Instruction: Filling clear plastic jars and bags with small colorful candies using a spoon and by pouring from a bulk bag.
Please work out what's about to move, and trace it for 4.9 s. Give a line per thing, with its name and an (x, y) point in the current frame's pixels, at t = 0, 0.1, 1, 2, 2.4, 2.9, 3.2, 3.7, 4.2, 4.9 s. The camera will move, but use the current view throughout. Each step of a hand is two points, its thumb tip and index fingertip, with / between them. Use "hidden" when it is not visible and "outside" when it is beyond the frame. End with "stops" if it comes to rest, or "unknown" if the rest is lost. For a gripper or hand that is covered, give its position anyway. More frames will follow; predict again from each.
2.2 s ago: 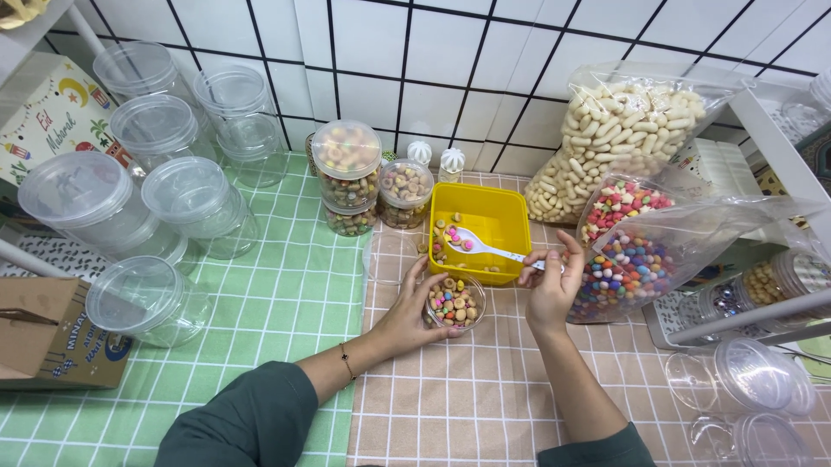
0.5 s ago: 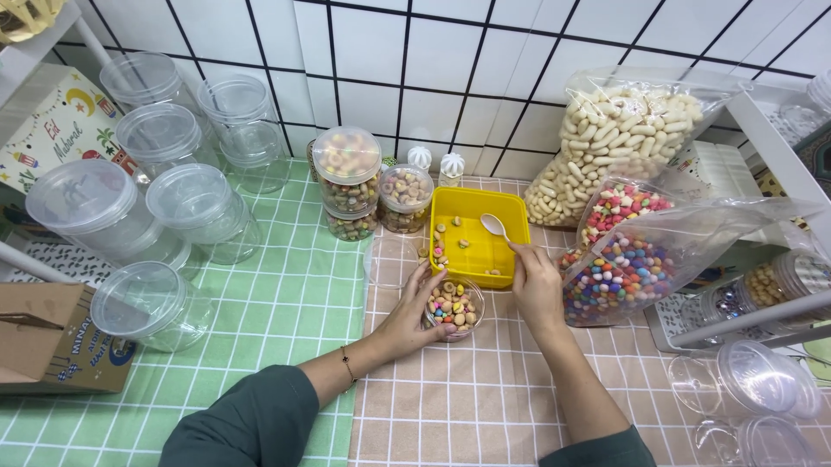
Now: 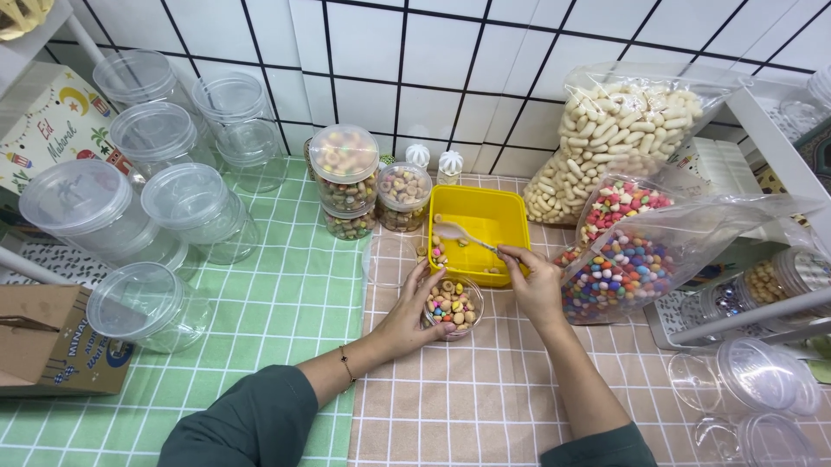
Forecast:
white plastic spoon with patterned handle: (475, 241) (475, 244) (484, 258) (490, 244) (492, 256) (495, 259) (501, 266) (501, 240) (490, 265) (492, 248)
right hand: (504, 257)/(497, 248) (505, 259)/(498, 250) (532, 250)/(518, 237) (527, 250)/(524, 248) (547, 249)/(541, 247) (552, 248)/(545, 249) (568, 256)/(557, 256) (525, 252)/(520, 244) (533, 254)/(516, 259) (528, 252)/(520, 248)

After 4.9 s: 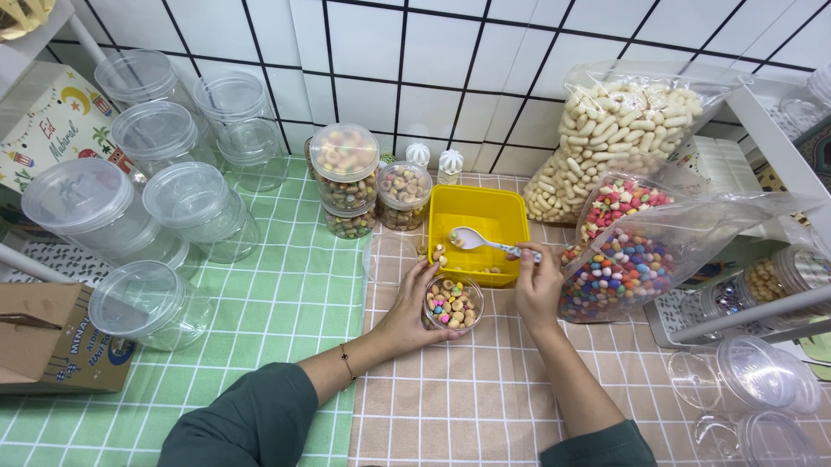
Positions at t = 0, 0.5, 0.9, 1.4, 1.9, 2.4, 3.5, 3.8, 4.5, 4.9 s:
white plastic spoon with patterned handle: (492, 245) (487, 253) (492, 251) (506, 262) (491, 261) (483, 240) (489, 256) (494, 260) (513, 250) (487, 250)
left hand: (457, 342)/(439, 265) (456, 341)/(438, 265) (456, 341)/(439, 265) (457, 341)/(439, 265) (457, 341)/(439, 265) (458, 341)/(440, 264) (458, 342)/(439, 266) (458, 342)/(438, 267) (456, 344)/(443, 272) (459, 352)/(463, 309)
right hand: (528, 249)/(520, 246) (541, 246)/(524, 250) (556, 249)/(534, 251) (583, 269)/(557, 266) (530, 253)/(516, 259) (520, 248)/(509, 244) (546, 246)/(527, 252) (558, 251)/(536, 258) (577, 272)/(549, 269) (515, 262)/(504, 260)

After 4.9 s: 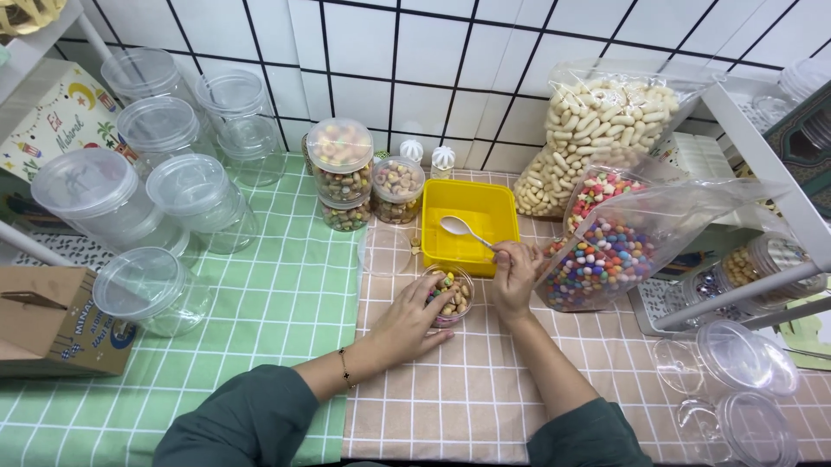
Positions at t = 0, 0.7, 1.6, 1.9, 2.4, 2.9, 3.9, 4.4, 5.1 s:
white plastic spoon with patterned handle: (476, 237) (479, 246) (485, 223) (485, 224) (484, 237) stops
round clear plastic lid: (384, 254) (384, 254) (384, 254) (388, 253) (440, 272) (444, 295) (440, 290) stops
left hand: (452, 337)/(455, 295) (470, 363)/(475, 318) (408, 268)/(403, 264) (397, 250)/(400, 250) (407, 253)/(423, 241) (411, 279)/(421, 271) (440, 333)/(404, 260) (440, 326)/(412, 266) (434, 330)/(396, 258)
right hand: (504, 250)/(494, 249) (537, 233)/(517, 244) (497, 245)/(490, 236) (501, 247)/(493, 243) (501, 248)/(505, 233) (453, 339)/(450, 283) (444, 334)/(446, 284) (425, 326)/(437, 282) (431, 330)/(448, 272)

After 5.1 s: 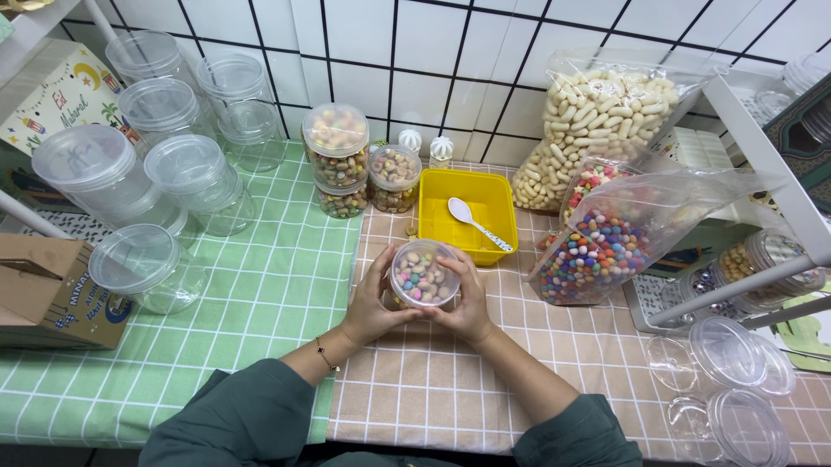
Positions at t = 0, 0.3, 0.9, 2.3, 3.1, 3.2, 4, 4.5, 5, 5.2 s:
left hand: (423, 315)/(388, 242) (421, 304)/(391, 243) (418, 304)/(391, 244) (408, 304)/(386, 242) (414, 317)/(385, 255) (407, 321)/(377, 259) (382, 310)/(375, 244) (382, 334)/(372, 246) (402, 322)/(363, 248) (378, 305)/(366, 248)
right hand: (419, 314)/(439, 258) (433, 296)/(439, 251) (443, 297)/(449, 260) (427, 304)/(438, 264) (414, 322)/(464, 256) (400, 336)/(452, 260) (405, 328)/(441, 264) stops

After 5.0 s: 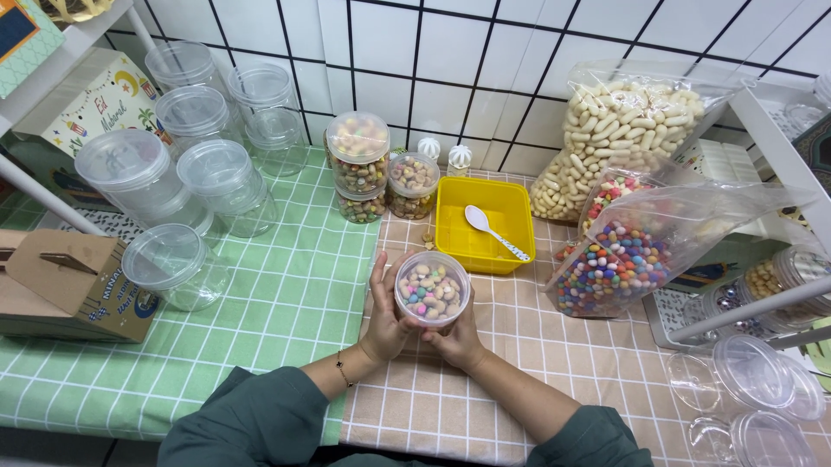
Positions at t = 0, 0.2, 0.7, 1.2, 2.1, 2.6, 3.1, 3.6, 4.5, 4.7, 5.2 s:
small clear jar of pastel candies: (431, 292) (432, 292) (431, 287) (434, 279) (432, 166) (417, 157) stops
round clear plastic lid: (432, 288) (432, 287) (433, 280) (435, 273) (435, 154) (418, 144) stops
yellow square plastic tub: (484, 223) (484, 223) (484, 223) (484, 223) (484, 223) (484, 223) (484, 223) (484, 223) (455, 276) (456, 276) (462, 297)
left hand: (417, 327)/(381, 253) (394, 309)/(383, 254) (410, 315)/(395, 251) (440, 320)/(435, 282) (452, 188)/(442, 153) (440, 189)/(456, 149) (467, 298)/(467, 295) (438, 273)/(444, 244) (409, 321)/(411, 305) (414, 322)/(407, 286) (428, 346)/(420, 343)
right hand: (421, 342)/(455, 276) (419, 340)/(455, 275) (429, 335)/(458, 266) (423, 319)/(468, 260) (417, 313)/(415, 284) (410, 315)/(406, 295) (430, 312)/(428, 297) (536, 256)/(533, 255) (686, 268)/(722, 255) (683, 265)/(708, 252) (676, 256)/(688, 247)

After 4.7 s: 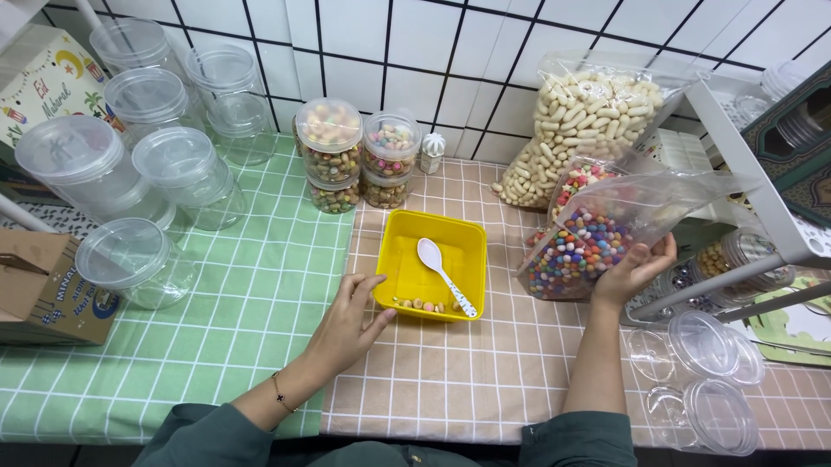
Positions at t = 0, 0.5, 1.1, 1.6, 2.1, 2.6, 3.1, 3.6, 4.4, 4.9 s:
yellow square plastic tub: (432, 266) (439, 287) (438, 283) (429, 275) stops
clear bag of multicolored candy balls: (600, 235) (596, 238) (594, 237) (558, 254) (537, 282) (530, 287) (539, 284) (556, 298) (536, 285) (563, 266)
left hand: (391, 313)/(384, 278) (407, 336)/(398, 333) (408, 333)/(401, 329) (406, 326)/(411, 312) (487, 214)/(491, 210) (475, 229)/(487, 215) (482, 225)/(487, 186) (526, 205)/(511, 197) (520, 217)/(509, 230) (500, 207)/(500, 216)
right hand: (644, 249)/(666, 236) (637, 241)/(648, 232) (634, 240)/(647, 232) (591, 233)/(597, 228) (553, 246)/(555, 237) (503, 219)/(502, 215) (535, 222)/(532, 220) (562, 224)/(556, 216) (578, 342)/(600, 331) (621, 328)/(647, 313)

